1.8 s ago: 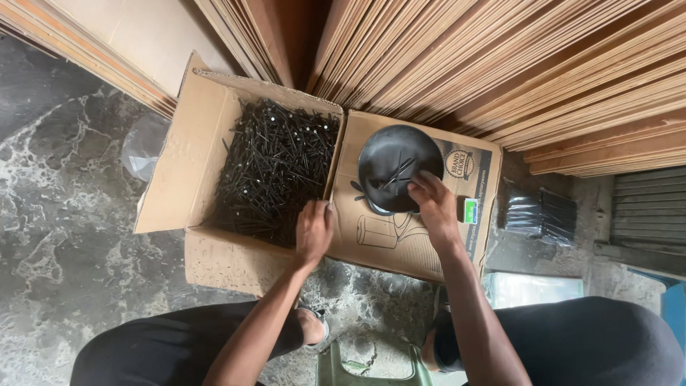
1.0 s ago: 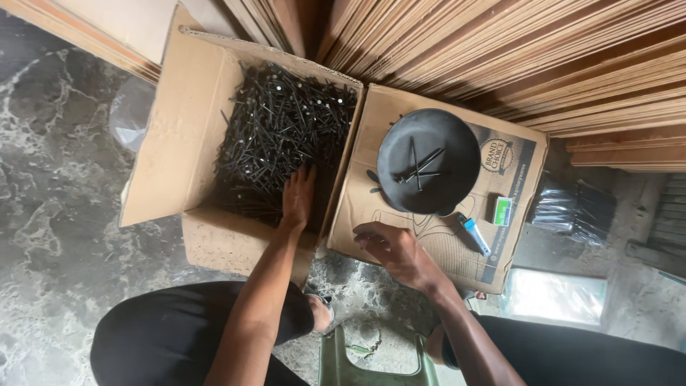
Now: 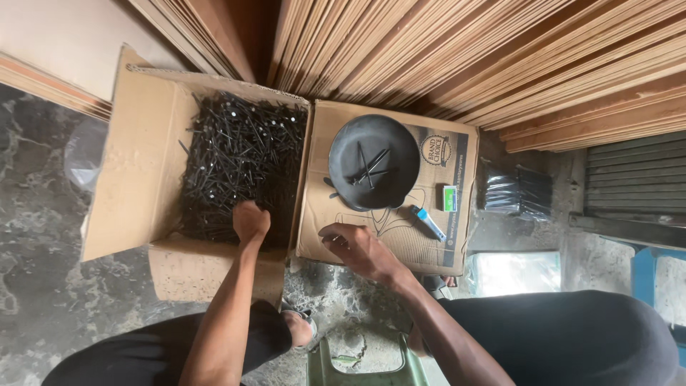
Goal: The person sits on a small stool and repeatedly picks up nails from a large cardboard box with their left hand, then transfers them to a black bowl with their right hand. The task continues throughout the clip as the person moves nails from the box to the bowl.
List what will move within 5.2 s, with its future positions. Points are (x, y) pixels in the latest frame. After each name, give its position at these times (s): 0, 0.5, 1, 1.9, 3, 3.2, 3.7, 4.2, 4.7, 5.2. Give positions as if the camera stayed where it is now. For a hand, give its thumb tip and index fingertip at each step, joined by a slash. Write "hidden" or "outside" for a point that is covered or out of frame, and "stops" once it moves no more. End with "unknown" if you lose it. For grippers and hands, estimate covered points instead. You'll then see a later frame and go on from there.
small bunch of black nails: (247, 204) (358, 225) (362, 220) (361, 151) (361, 151) (361, 151) (361, 151) hidden hidden hidden
small bunch of black nails: hidden hidden hidden hidden (256, 172) (301, 167) (370, 213) (378, 179) hidden hidden
left hand: (263, 214)/(263, 220) (366, 244)/(366, 238) (368, 224)/(359, 211) (257, 209)/(261, 205) (265, 174)/(263, 175) (316, 174)/(312, 170) (372, 202)/(362, 195) (237, 187)/(241, 188) (255, 210)/(251, 224) (253, 203)/(253, 206)
right hand: (331, 244)/(320, 238) (365, 216)/(362, 211) (367, 217)/(362, 216) (353, 219)/(348, 204) (341, 246)/(333, 234) (349, 235)/(346, 219) (371, 230)/(371, 226) (384, 205)/(396, 183) (337, 245)/(329, 231) (344, 238)/(336, 226)

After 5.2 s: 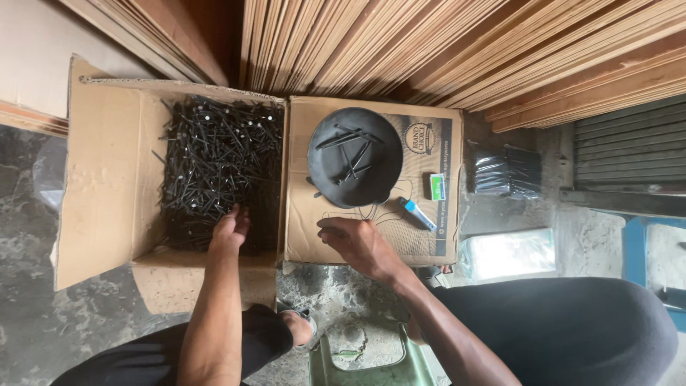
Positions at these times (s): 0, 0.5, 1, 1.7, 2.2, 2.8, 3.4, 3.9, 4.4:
small bunch of black nails: hidden hidden (233, 221) (231, 198) (355, 196) (378, 171) (359, 165) stops
left hand: (239, 205)/(239, 209) (238, 207)/(238, 212) (235, 214)/(233, 223) (232, 189)/(237, 194) (359, 232)/(361, 239) (279, 172)/(289, 194) (246, 223)/(246, 221) (250, 205)/(251, 199) (241, 204)/(239, 197)
right hand: (327, 238)/(319, 226) (331, 235)/(322, 225) (332, 241)/(322, 229) (331, 250)/(319, 236) (346, 208)/(340, 200) (371, 199)/(371, 192) (351, 214)/(341, 205) (344, 233)/(334, 224) (342, 233)/(331, 223)

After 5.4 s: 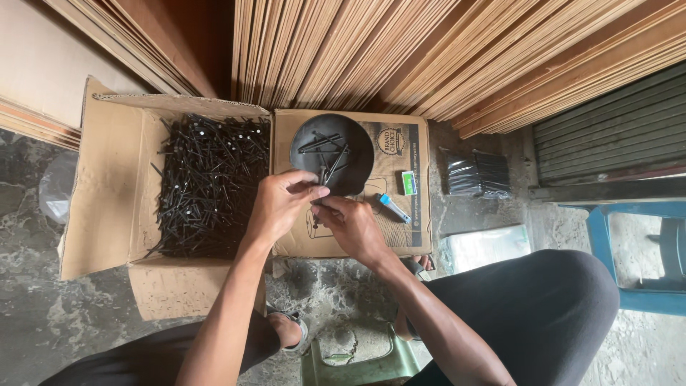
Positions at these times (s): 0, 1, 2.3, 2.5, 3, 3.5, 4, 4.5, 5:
small bunch of black nails: (320, 194) (302, 141) (302, 141) (302, 141) hidden hidden hidden hidden hidden
small bunch of black nails: hidden hidden (236, 199) (223, 189) (313, 191) (343, 171) (346, 150) stops
left hand: (327, 191)/(324, 184) (238, 217)/(240, 215) (242, 194)/(241, 194) (220, 183)/(221, 181) (310, 181)/(307, 177) (207, 164)/(216, 165) (237, 236)/(228, 222) (230, 217)/(229, 213) (234, 226)/(236, 228)
right hand: (317, 213)/(315, 209) (323, 195)/(315, 188) (306, 217)/(302, 215) (305, 220)/(298, 215) (321, 213)/(319, 208) (342, 196)/(342, 192) (313, 217)/(302, 206) (305, 222)/(299, 214) (307, 224)/(299, 216)

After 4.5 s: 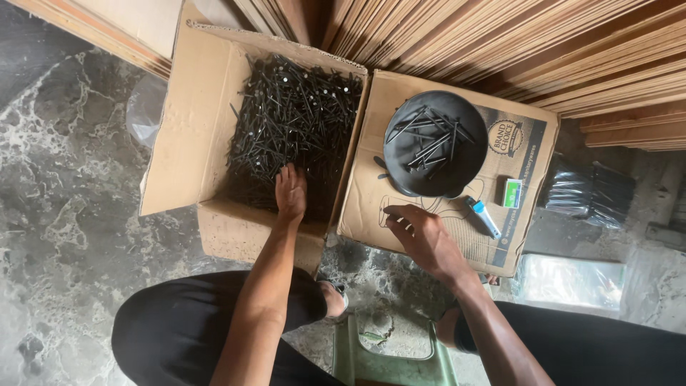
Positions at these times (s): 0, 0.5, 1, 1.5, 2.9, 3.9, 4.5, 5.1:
small bunch of black nails: hidden hidden (300, 152) (395, 216) (458, 143) hidden hidden hidden
small bunch of black nails: hidden hidden hidden hidden hidden (298, 171) (314, 172) (444, 215)
left hand: (298, 177)/(298, 172) (300, 186)/(301, 188) (303, 153)/(303, 155) (400, 202)/(393, 198) (275, 173)/(275, 173) (309, 171)/(305, 180) (330, 187)/(334, 191) (440, 258)/(423, 269)
right hand: (391, 223)/(385, 210) (393, 226)/(385, 213) (398, 242)/(391, 232) (407, 230)/(411, 210) (444, 201)/(456, 182) (405, 238)/(401, 224) (397, 256)/(392, 240) (441, 228)/(431, 224)

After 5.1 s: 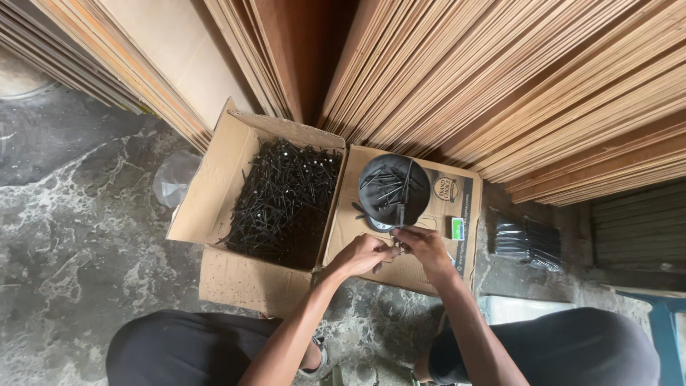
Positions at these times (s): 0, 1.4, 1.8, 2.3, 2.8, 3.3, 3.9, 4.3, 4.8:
small bunch of black nails: hidden hidden hidden hidden (299, 234) (295, 221) (404, 225) (411, 221) hidden
left hand: (399, 252)/(389, 267) (281, 230)/(277, 225) (286, 230)/(287, 222) (289, 229)/(292, 230) (303, 239)/(303, 234) (299, 230)/(302, 224) (400, 249)/(410, 242) (395, 249)/(414, 245) (267, 233)/(268, 227)
right hand: (398, 231)/(392, 231) (376, 245)/(367, 238) (376, 243)/(368, 238) (373, 247)/(368, 240) (377, 252)/(373, 247) (371, 254)/(365, 248) (411, 227)/(403, 235) (412, 229)/(407, 235) (405, 215)/(414, 203)

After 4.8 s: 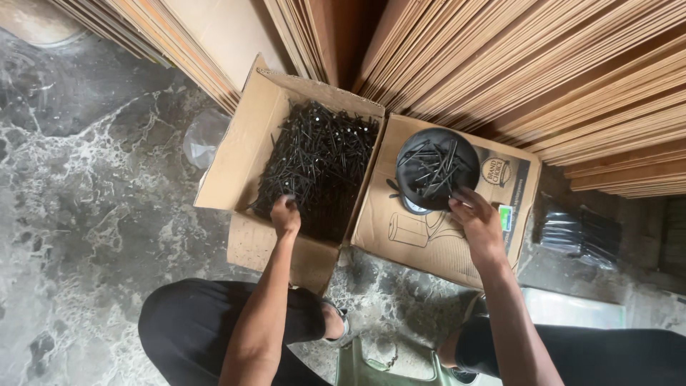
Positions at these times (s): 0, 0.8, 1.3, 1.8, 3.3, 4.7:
small bunch of black nails: hidden hidden (317, 192) (440, 199) hidden hidden
small bunch of black nails: hidden hidden hidden hidden (302, 180) (441, 202)
left hand: (291, 202)/(292, 196) (304, 219)/(303, 218) (316, 187)/(321, 189) (440, 209)/(441, 213) (307, 176)/(311, 191) (445, 231)/(444, 245)
right hand: (445, 201)/(455, 187) (414, 237)/(409, 229) (414, 242)/(408, 229) (431, 229)/(430, 221) (434, 230)/(433, 216) (442, 220)/(437, 215)

